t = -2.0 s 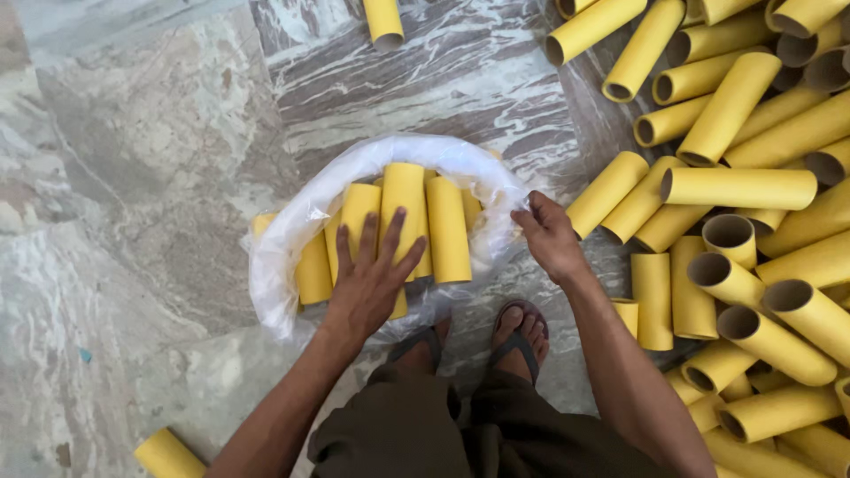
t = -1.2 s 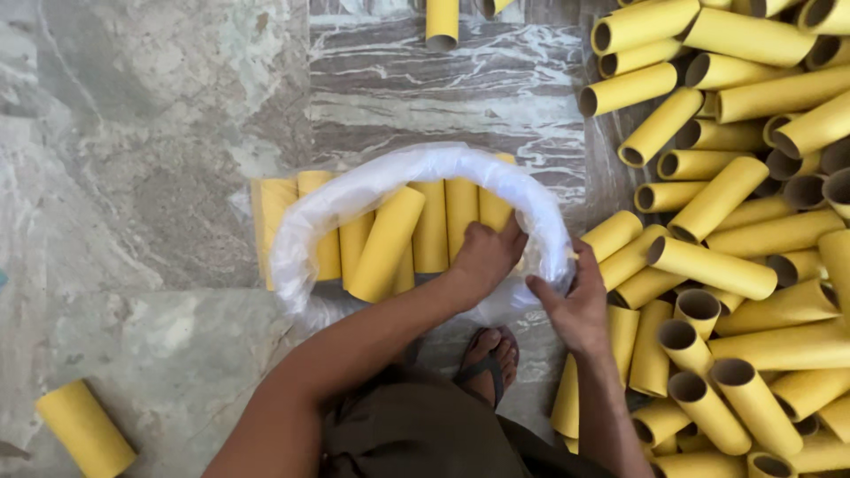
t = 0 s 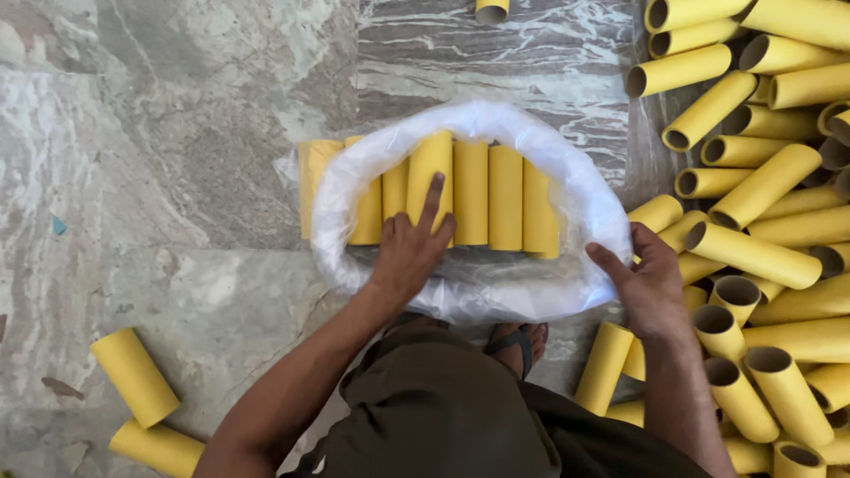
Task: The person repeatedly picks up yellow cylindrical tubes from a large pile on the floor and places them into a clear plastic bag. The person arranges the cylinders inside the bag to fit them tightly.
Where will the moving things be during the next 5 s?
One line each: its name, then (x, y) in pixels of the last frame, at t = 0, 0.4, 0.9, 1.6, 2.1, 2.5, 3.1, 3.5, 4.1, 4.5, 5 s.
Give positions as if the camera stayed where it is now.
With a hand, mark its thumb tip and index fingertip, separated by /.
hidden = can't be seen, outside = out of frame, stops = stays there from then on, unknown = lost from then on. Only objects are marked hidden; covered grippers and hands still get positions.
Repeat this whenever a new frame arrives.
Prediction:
clear plastic bag: (465, 212) (478, 218) (504, 202) (476, 225) (469, 231) stops
yellow cardboard tube: (429, 183) (385, 198) (416, 218) (561, 188) hidden hidden hidden hidden hidden hidden hidden
yellow cardboard tube: (491, 9) (491, 9) (491, 9) (491, 9) (491, 9) outside (431, 194) (386, 189) (624, 386) (648, 334) (616, 327)
yellow cardboard tube: hidden hidden hidden (587, 101) (587, 101) (611, 56) (611, 180) (669, 201) hidden hidden hidden
bunch of yellow tubes: hidden hidden hidden hidden hidden hidden hidden (683, 226) outside (681, 389) (742, 423)
bunch of yellow tubes: hidden hidden hidden hidden hidden hidden hidden hidden hidden (665, 306) (629, 293)
left hand: (425, 235)/(437, 220) (396, 249)/(403, 236) (424, 296)/(414, 241) (536, 249)/(546, 225) (478, 57)/outside (476, 13)/outside (417, 207)/(420, 188) (390, 203)/(387, 173) (622, 337)/(642, 347) (651, 315)/(657, 320) (630, 316)/(629, 314)
right hand: (590, 251)/(595, 236) (615, 245)/(622, 234) (639, 219)/(660, 218) (617, 275)/(614, 262) (622, 128)/(583, 99) (630, 108)/(632, 70) (645, 199)/(645, 184) (669, 225)/(661, 208) outside (670, 412)/(668, 396) (672, 432)/(669, 424)

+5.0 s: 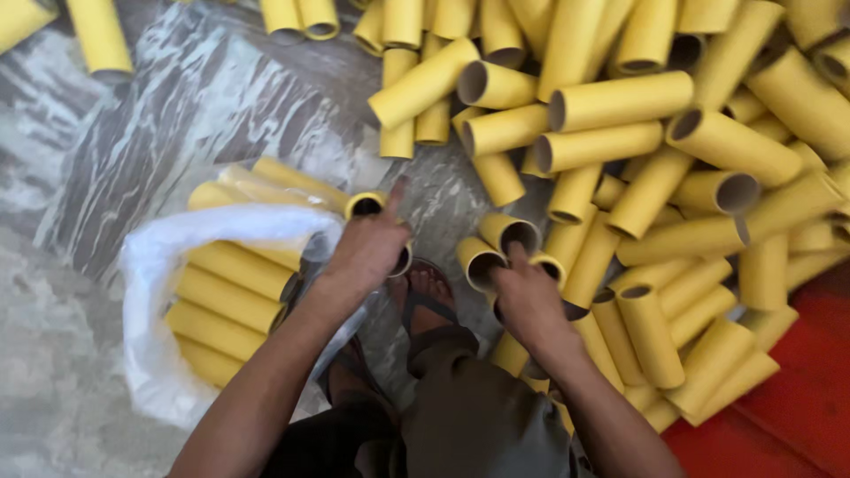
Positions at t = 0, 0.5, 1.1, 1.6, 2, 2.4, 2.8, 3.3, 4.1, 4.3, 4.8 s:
clear plastic bag: (232, 292) (232, 292) (232, 292) (232, 292) (232, 292) (232, 292) (243, 317) (183, 343) (157, 366) (158, 365) (125, 399)
yellow cardboard tube: (396, 258) (489, 138) (287, 199) (79, 456) (152, 408) outside outside outside hidden hidden hidden
bunch of yellow tubes: (507, 255) (515, 303) (497, 306) (188, 338) (167, 327) (181, 322) (181, 322) (181, 322) (177, 322) (203, 286) (224, 262)
bunch of yellow tubes: (375, 226) (471, 145) outside outside outside outside outside outside outside stops
left hand: (392, 241)/(395, 237) (450, 154)/(427, 124) (208, 196)/(209, 157) (202, 449)/(159, 454) (256, 409)/(204, 406) (204, 467)/(201, 463) (124, 401)/(110, 398) (112, 467)/(96, 456) outside outside outside
right hand: (509, 285)/(504, 279) (536, 334)/(518, 318) (547, 301)/(537, 281) (270, 362)/(241, 355) (282, 365)/(251, 347) outside (199, 473)/(133, 477) (177, 459)/(79, 461) (194, 432)/(129, 437) (217, 347)/(148, 377) (183, 449)/(143, 441)

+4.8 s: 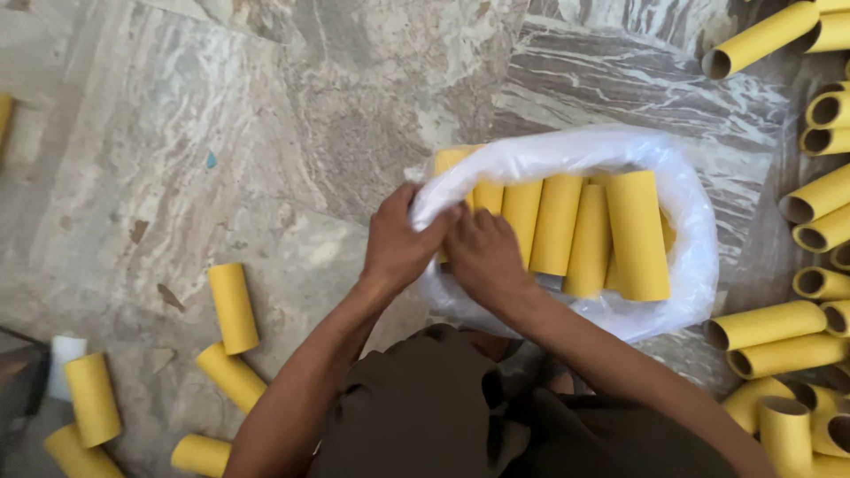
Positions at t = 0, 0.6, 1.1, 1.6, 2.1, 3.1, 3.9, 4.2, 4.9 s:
clear plastic bag: (564, 232) (556, 235) (580, 237) (544, 253) (544, 261) (599, 199) (536, 217) stops
bunch of yellow tubes: (622, 236) (622, 236) (655, 237) (644, 248) hidden hidden hidden hidden hidden
bunch of yellow tubes: hidden hidden hidden hidden hidden (801, 348) (801, 348) (801, 348) (808, 324)
left hand: (456, 213)/(434, 194) (609, 309)/(630, 252) (631, 276)/(671, 254) (672, 306)/(683, 276) (566, 260)/(584, 234) (413, 153)/(429, 121) (621, 291)/(677, 268) (774, 384)/(821, 375) (742, 327)/(794, 327)
right hand: (449, 260)/(445, 223) (710, 247)/(744, 242) (818, 267)/(838, 272) (765, 297)/(796, 292) (761, 320)/(710, 304) outside (551, 353)/(550, 328) (780, 420)/(825, 411) (791, 417)/(806, 413)

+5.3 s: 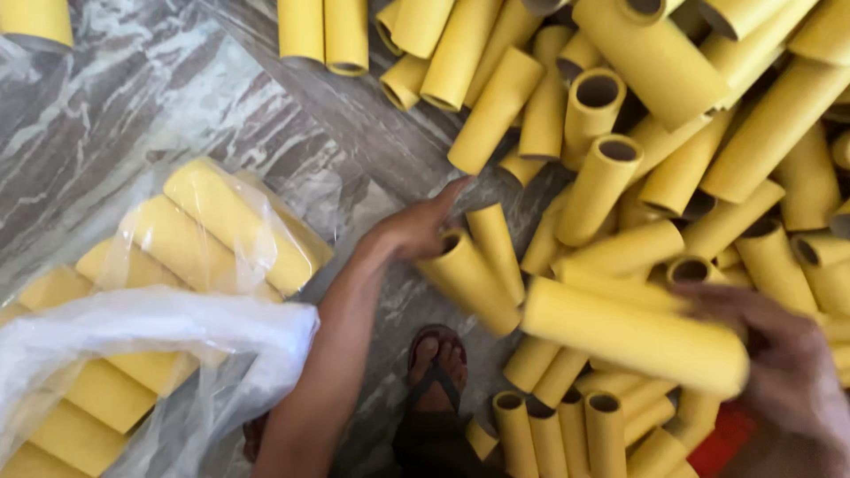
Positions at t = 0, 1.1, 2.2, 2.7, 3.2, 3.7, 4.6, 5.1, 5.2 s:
clear plastic bag: (159, 325) (159, 325) (159, 325) (159, 325) (159, 325) (159, 325) (98, 263) (41, 334) (44, 328)
bunch of yellow tubes: (475, 272) (469, 201) (421, 303) outside outside outside outside outside outside
bunch of yellow tubes: (631, 325) (645, 317) (626, 356) (157, 353) outside outside outside outside outside
left hand: (441, 244)/(463, 193) (433, 205)/(434, 189) (442, 280)/(443, 278) outside outside outside/(13, 472) outside outside outside
right hand: (662, 351)/(650, 312) (642, 353)/(644, 331) (571, 350)/(553, 328) (234, 262)/(201, 263) (72, 422)/(16, 380) (52, 423)/outside outside outside (49, 468)/outside

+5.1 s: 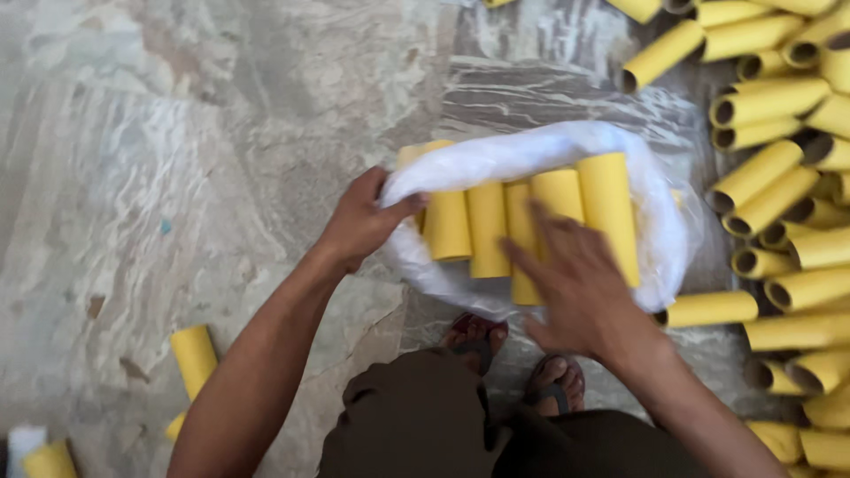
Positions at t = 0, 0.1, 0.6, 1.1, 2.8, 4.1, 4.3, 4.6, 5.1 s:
clear plastic bag: (542, 219) (551, 220) (561, 222) (554, 225) (539, 251) (455, 199) stops
bunch of yellow tubes: (584, 219) (595, 223) (597, 236) (597, 236) hidden hidden hidden hidden hidden
yellow cardboard tube: (711, 309) (711, 309) (711, 309) (711, 309) (711, 309) (711, 309) (748, 325) (808, 441) outside
left hand: (426, 201)/(409, 192) (431, 202)/(420, 188) (440, 180)/(415, 152) (417, 240)/(386, 204) (537, 260)/(529, 236) (541, 160)/(546, 109) (736, 288)/(780, 273) (844, 336)/outside outside
right hand: (523, 314)/(497, 236) (576, 295)/(539, 241) (488, 296)/(442, 244) (423, 236)/(414, 214) (750, 357)/(783, 345) (685, 345)/(748, 318) (696, 338)/(741, 310) (805, 445)/(805, 443) outside

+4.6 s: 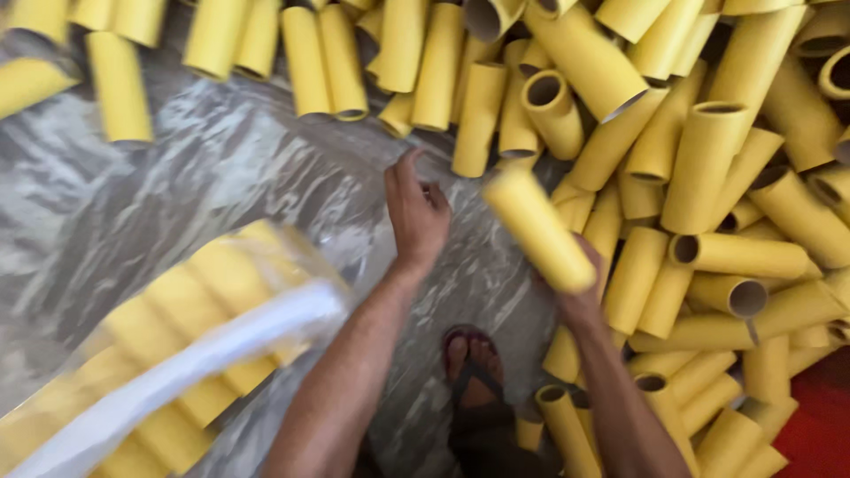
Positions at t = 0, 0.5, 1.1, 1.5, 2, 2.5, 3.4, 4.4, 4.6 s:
yellow cardboard tube: (538, 228) (594, 154) (629, 243) (655, 208) hidden hidden hidden hidden hidden
bunch of yellow tubes: (518, 117) (526, 100) (483, 114) (452, 217) (471, 214) (487, 232) (466, 225) outside outside
bunch of yellow tubes: hidden hidden (697, 283) (680, 231) (746, 361) (639, 366) (667, 287) (107, 405) (99, 367)
left hand: (436, 167)/(423, 119) (526, 121)/(563, 68) (481, 143)/(495, 132) (449, 235)/(466, 224) (441, 202)/(441, 191) (446, 223)/(449, 211) (483, 242)/(485, 238) outside outside/(90, 470)
right hand: (539, 235)/(541, 229) (654, 143)/(628, 129) (743, 302)/(741, 286) (695, 273)/(685, 261) (681, 321)/(672, 300) (672, 377)/(679, 349) (682, 333)/(664, 314) (198, 437)/(162, 429) (190, 440)/(128, 428)

